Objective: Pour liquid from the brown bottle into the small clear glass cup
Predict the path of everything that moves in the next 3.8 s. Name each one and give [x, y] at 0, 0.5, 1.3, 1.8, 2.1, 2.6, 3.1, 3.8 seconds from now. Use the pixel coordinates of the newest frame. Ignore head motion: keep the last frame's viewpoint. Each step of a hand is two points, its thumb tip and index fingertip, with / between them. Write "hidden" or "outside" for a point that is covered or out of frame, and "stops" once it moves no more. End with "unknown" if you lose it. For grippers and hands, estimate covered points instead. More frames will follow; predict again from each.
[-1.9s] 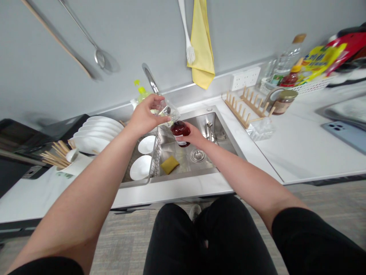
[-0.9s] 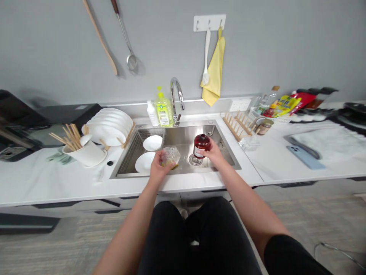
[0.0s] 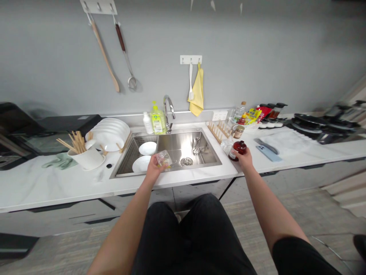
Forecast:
small clear square bottle: [164, 160] [166, 160] [174, 164] [174, 166] [175, 170] [185, 193] [187, 205] [184, 208]
white pump cap with tube: [100, 176] [100, 176] [100, 176] [93, 178] [92, 179] [158, 190] [176, 199] [176, 197]
left hand: [168, 164]/[161, 156] [169, 166]/[163, 156] [130, 166]/[127, 162] [98, 178]/[89, 178] [97, 176]/[94, 175] [162, 193]/[160, 191] [178, 208]/[185, 201] [182, 212]/[177, 182]
right hand: [231, 150]/[238, 146] [213, 160]/[217, 155] [172, 172]/[175, 160] [171, 173]/[174, 162] [171, 178]/[175, 164] [179, 205]/[182, 183] [179, 218]/[183, 195] [178, 225]/[182, 196]

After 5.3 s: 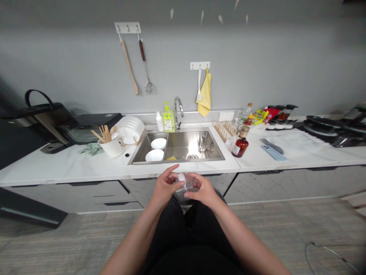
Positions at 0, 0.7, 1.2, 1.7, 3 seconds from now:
small clear square bottle: [186, 186] [165, 171] [109, 167] [117, 163] [114, 161]
white pump cap with tube: [181, 178] [160, 162] [107, 160] [116, 156] hidden
left hand: [185, 182]/[180, 166] [163, 174]/[155, 160] [118, 164]/[101, 162] [128, 160]/[113, 156] [131, 153]/[131, 149]
right hand: [182, 195]/[184, 178] [186, 171]/[186, 162] [200, 159]/[201, 161] [200, 158]/[201, 162] [230, 150]/[250, 145]

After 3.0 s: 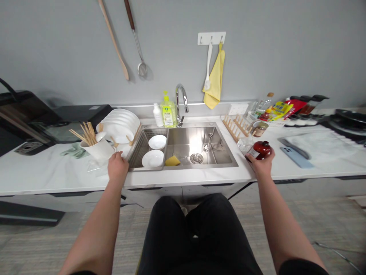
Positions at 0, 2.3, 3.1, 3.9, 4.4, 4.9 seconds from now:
small clear square bottle: [245, 145] [243, 141] [190, 195] [201, 201] [204, 203] [201, 209]
white pump cap with tube: hidden hidden [196, 188] [197, 192] [202, 199] [201, 208]
left hand: [122, 158]/[123, 152] [123, 158]/[122, 153] [200, 205]/[189, 181] [198, 201]/[198, 180] [213, 208]/[204, 185] [210, 217]/[203, 182]
right hand: [245, 155]/[269, 148] [241, 134]/[244, 133] [192, 194]/[194, 187] [197, 220]/[199, 183] [198, 224]/[202, 188] [197, 232]/[201, 194]

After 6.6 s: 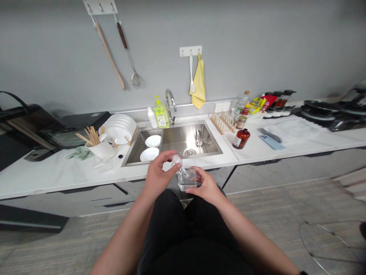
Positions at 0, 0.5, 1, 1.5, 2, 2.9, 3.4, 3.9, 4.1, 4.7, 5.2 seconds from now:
brown bottle with white label: [241, 139] [241, 139] [241, 139] [241, 139] [241, 139] [241, 139] [241, 139] [241, 139] [241, 139] [241, 138] [233, 137]
small clear square bottle: [187, 179] [188, 178] [189, 178] [188, 176] [188, 172] [190, 168] [188, 171] [182, 173] [180, 175] [168, 168] [161, 152]
white pump cap with tube: [177, 160] [177, 160] [176, 161] [164, 167] [139, 166] [111, 166] stops
left hand: [181, 163]/[177, 152] [183, 164]/[178, 154] [181, 164]/[176, 157] [166, 167]/[162, 162] unknown
right hand: [184, 192]/[188, 169] [186, 191]/[189, 169] [186, 190]/[190, 169] [185, 186]/[189, 167] [185, 181]/[190, 164] [187, 177]/[192, 161] [185, 181]/[190, 164] [179, 184]/[183, 165] [185, 184]/[188, 161] [233, 142]/[249, 137] [226, 140]/[234, 136]

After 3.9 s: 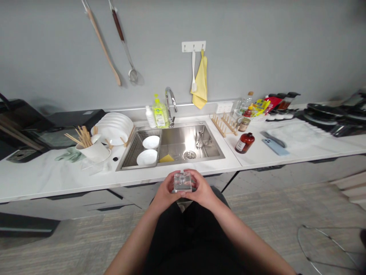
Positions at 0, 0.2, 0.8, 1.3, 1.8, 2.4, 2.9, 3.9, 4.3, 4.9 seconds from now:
brown bottle with white label: [244, 143] [244, 143] [245, 143] [237, 142] [191, 135] [184, 139] stops
small clear square bottle: [182, 182] [181, 184] [167, 176] [160, 157] [168, 133] [170, 134] [173, 135] stops
left hand: [185, 194]/[181, 173] [184, 194]/[178, 176] [171, 181]/[164, 169] [164, 162]/[157, 153] [171, 137]/[167, 130] [172, 137]/[169, 130] [174, 139]/[171, 131] stops
right hand: [180, 196]/[184, 173] [186, 196]/[189, 169] [236, 146]/[253, 141] [230, 144]/[238, 140] [189, 141]/[189, 131] [183, 145]/[181, 135] [183, 147]/[181, 137] [184, 148]/[182, 140] stops

